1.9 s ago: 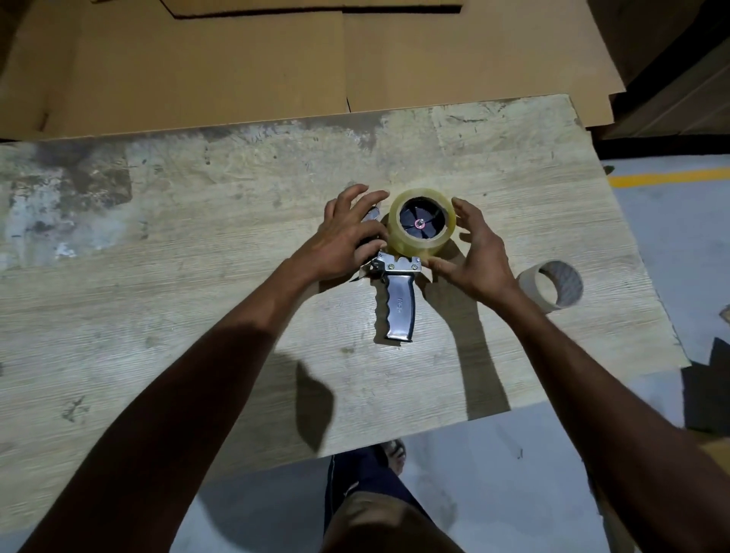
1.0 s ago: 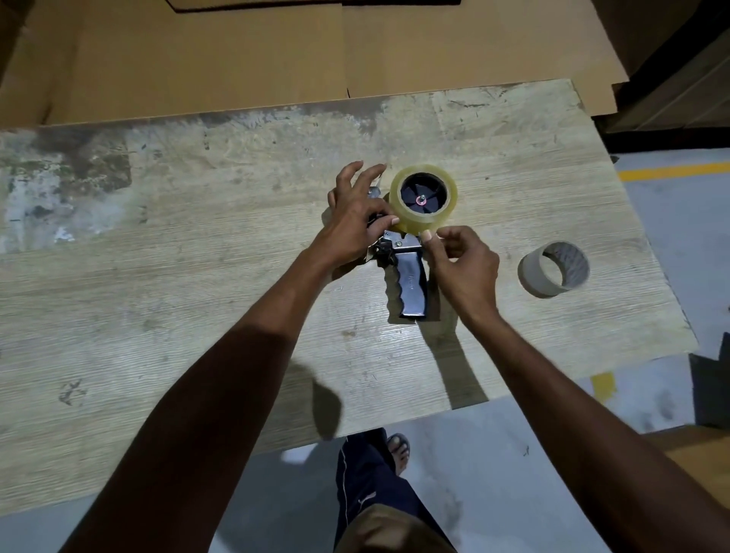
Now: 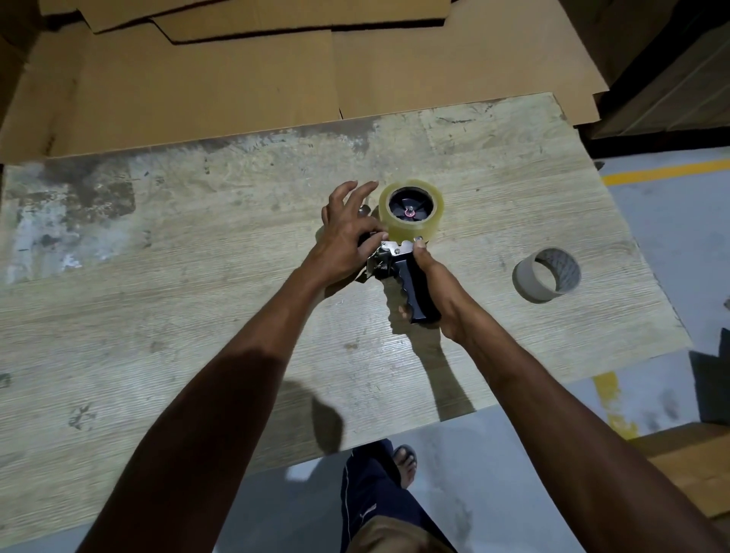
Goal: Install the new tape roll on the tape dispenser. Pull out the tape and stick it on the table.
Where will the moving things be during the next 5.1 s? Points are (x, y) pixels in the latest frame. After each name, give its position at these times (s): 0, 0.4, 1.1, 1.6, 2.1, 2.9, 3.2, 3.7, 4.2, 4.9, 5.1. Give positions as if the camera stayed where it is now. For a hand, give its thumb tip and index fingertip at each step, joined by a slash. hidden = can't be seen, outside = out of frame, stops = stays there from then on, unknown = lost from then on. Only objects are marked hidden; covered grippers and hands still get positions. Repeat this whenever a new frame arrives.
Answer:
tape dispenser with clear tape roll: (403, 241) (403, 241) (418, 241) (428, 242) (436, 238) (447, 249) (457, 259) (460, 276) (464, 275) (467, 273) (470, 273)
left hand: (384, 237)/(382, 236) (385, 237)/(381, 237) (383, 250)/(382, 246) (385, 247)/(384, 249) (386, 246)/(383, 247) (376, 212)/(369, 218) (370, 185)/(361, 192) (383, 183)/(379, 196) (391, 191)/(392, 196) stops
right hand: (415, 239)/(393, 279) (408, 238)/(395, 274) (426, 237)/(409, 274) (447, 234)/(436, 273) (459, 229)/(442, 269) (479, 241)/(462, 288) (489, 251)/(476, 299) (476, 273)/(468, 316) (482, 273)/(469, 316) (480, 272)/(476, 317) (477, 263)/(480, 315)

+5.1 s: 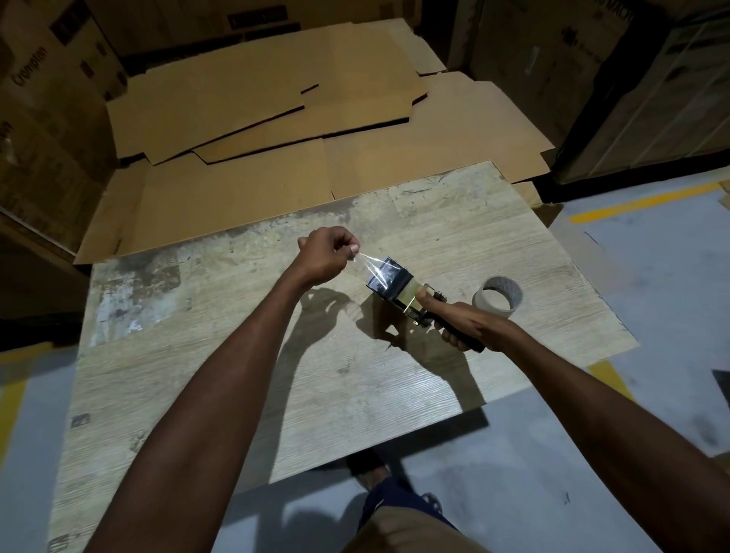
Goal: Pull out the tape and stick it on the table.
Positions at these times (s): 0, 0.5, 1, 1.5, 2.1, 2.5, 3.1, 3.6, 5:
tape dispenser with clear tape roll: (413, 298) (415, 299) (399, 309) (398, 314) (398, 321) (426, 329) (450, 345) (444, 367) (459, 383)
left hand: (353, 245)/(356, 252) (361, 249)/(363, 254) (345, 270)/(349, 274) (307, 288)/(312, 290) (312, 308)/(311, 312) (308, 310)/(306, 321) (337, 322)/(342, 352) (343, 350)/(359, 393) (373, 350)/(360, 359)
right hand: (416, 290)/(433, 331) (421, 285)/(433, 333) (413, 318)/(405, 331) (406, 334)/(399, 344) (427, 313)/(393, 354) (436, 334)/(416, 352) (465, 352)/(451, 398) (479, 368)/(481, 415) (500, 395)/(490, 448)

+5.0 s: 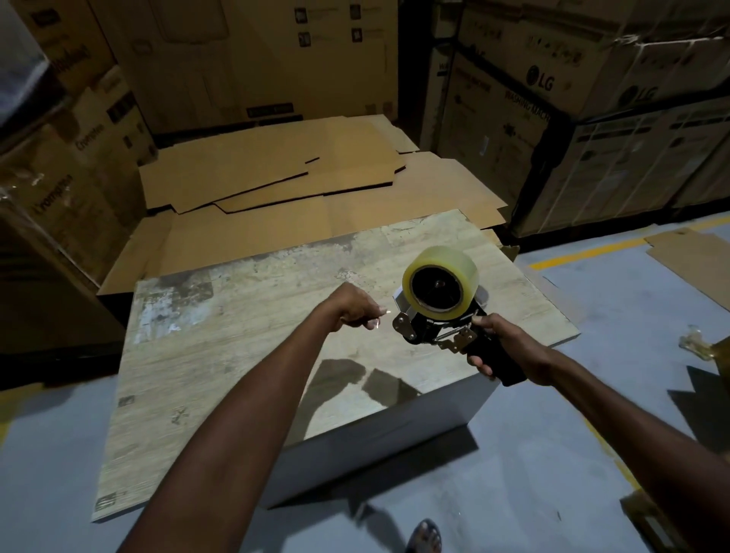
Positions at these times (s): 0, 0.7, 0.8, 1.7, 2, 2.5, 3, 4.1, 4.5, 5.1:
tape dispenser with clear tape roll: (446, 315) (437, 327) (436, 331) (466, 406) (502, 443) (525, 436) (511, 427) (497, 423) (497, 423) (484, 414)
left hand: (384, 312)/(374, 321) (379, 293)/(378, 298) (374, 301)/(377, 306) (404, 367)/(408, 370) (438, 387)/(439, 390) (464, 377)/(458, 378) (464, 370)/(459, 372) (443, 397)/(458, 372) (422, 413)/(452, 368) (427, 397)/(449, 367)
right hand: (472, 318)/(469, 356) (452, 342)/(435, 373) (452, 343)/(441, 389) (485, 422)/(480, 468) (517, 467)/(515, 507) (544, 462)/(525, 487) (529, 451)/(512, 480) (514, 443)/(503, 473) (520, 443)/(507, 477) (501, 436)/(492, 462)

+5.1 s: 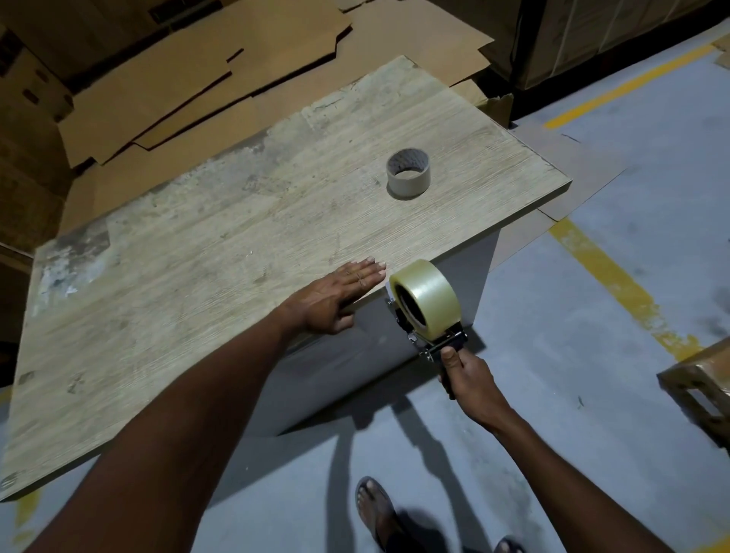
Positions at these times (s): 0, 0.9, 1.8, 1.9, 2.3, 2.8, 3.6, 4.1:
tape dispenser with clear tape roll: (425, 319) (462, 338) (513, 325) (517, 326) (437, 281) (278, 198) (280, 171) (290, 179)
left hand: (355, 312)/(378, 269) (353, 314)/(376, 266) (352, 351)/(341, 292) (342, 357)/(328, 296) (260, 338)/(231, 272) (185, 276)/(147, 227) (216, 232)/(182, 194) (228, 236)/(199, 200)
right hand: (442, 344)/(445, 374) (474, 359)/(458, 393) (548, 343)/(497, 396) (551, 339)/(500, 401) (475, 265)/(440, 360) (276, 171)/(271, 232) (275, 212)/(274, 214) (285, 209)/(306, 215)

